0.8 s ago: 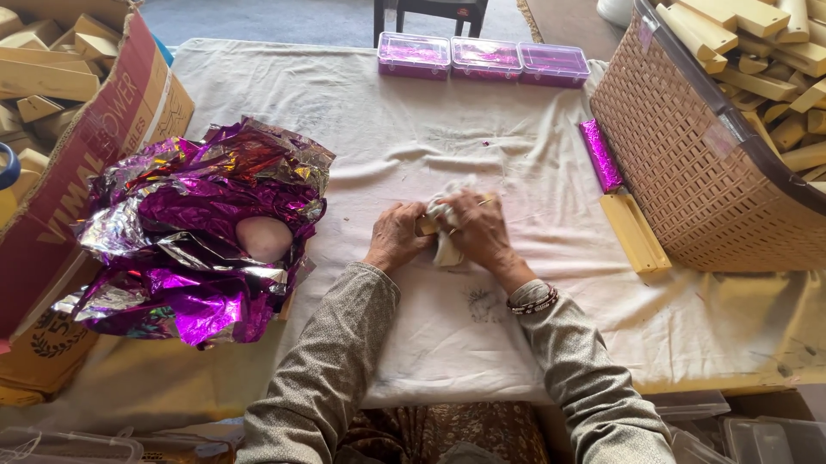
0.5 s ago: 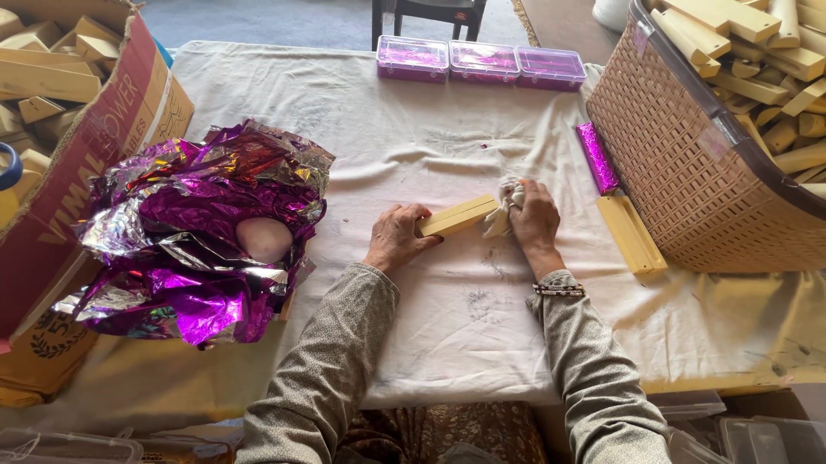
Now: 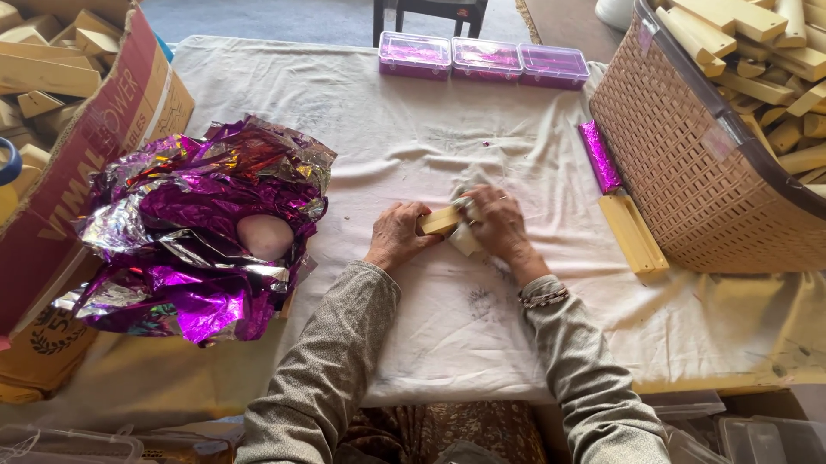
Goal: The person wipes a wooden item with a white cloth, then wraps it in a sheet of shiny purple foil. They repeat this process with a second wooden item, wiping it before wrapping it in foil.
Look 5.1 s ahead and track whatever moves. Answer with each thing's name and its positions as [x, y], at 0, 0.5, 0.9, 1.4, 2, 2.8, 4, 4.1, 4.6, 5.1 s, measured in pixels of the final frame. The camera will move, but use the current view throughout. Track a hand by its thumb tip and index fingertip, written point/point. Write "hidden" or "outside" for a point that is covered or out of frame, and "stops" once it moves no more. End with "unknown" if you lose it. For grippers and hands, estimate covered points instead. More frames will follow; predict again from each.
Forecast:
white wiping cloth: [470, 214] [443, 220] [497, 207] [459, 214] [502, 198] [444, 210] [484, 200] [455, 201] [487, 200] [462, 204]
pale yellow wooden item: [444, 218] [484, 204] [458, 211] [439, 219] [458, 207] [492, 205] [450, 216] [438, 220] [451, 212] [440, 218]
left hand: [440, 239]/[425, 219] [442, 237]/[425, 221] [439, 234]/[429, 212] [427, 213]/[419, 218] [448, 232]/[435, 210] [445, 228]/[432, 213] [443, 240]/[422, 219] [441, 239]/[421, 219] [440, 238]/[420, 218] [444, 233]/[423, 215]
right hand: [457, 214]/[463, 198] [442, 221]/[447, 197] [496, 201]/[504, 188] [453, 225]/[452, 199] [509, 206]/[515, 183] [446, 227]/[441, 206] [488, 194]/[493, 182] [470, 194]/[474, 180] [494, 201]/[493, 189] [457, 227]/[457, 205]

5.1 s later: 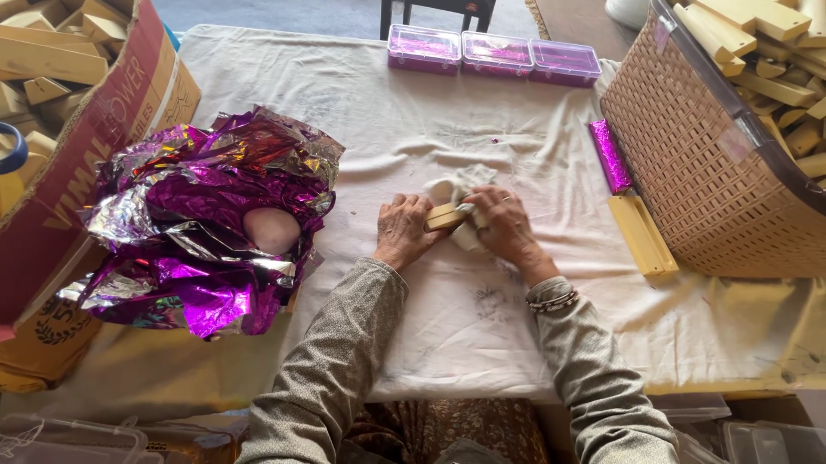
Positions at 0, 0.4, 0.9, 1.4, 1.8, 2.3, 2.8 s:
white wiping cloth: [470, 201] [549, 186] [564, 197] stops
pale yellow wooden item: [447, 215] [463, 212] [453, 208] [453, 210] [454, 208] [467, 209] [467, 209]
left hand: [450, 230]/[429, 212] [449, 234]/[431, 214] [437, 224]/[429, 197] [440, 223]/[425, 182] [443, 220]/[428, 182] [456, 218]/[447, 219] [460, 229]/[460, 220]
right hand: [463, 225]/[464, 202] [543, 183]/[552, 164] [471, 219]/[470, 191] [469, 214]/[471, 188] [460, 218]/[465, 186] [419, 266]/[420, 237] [431, 261]/[430, 237]

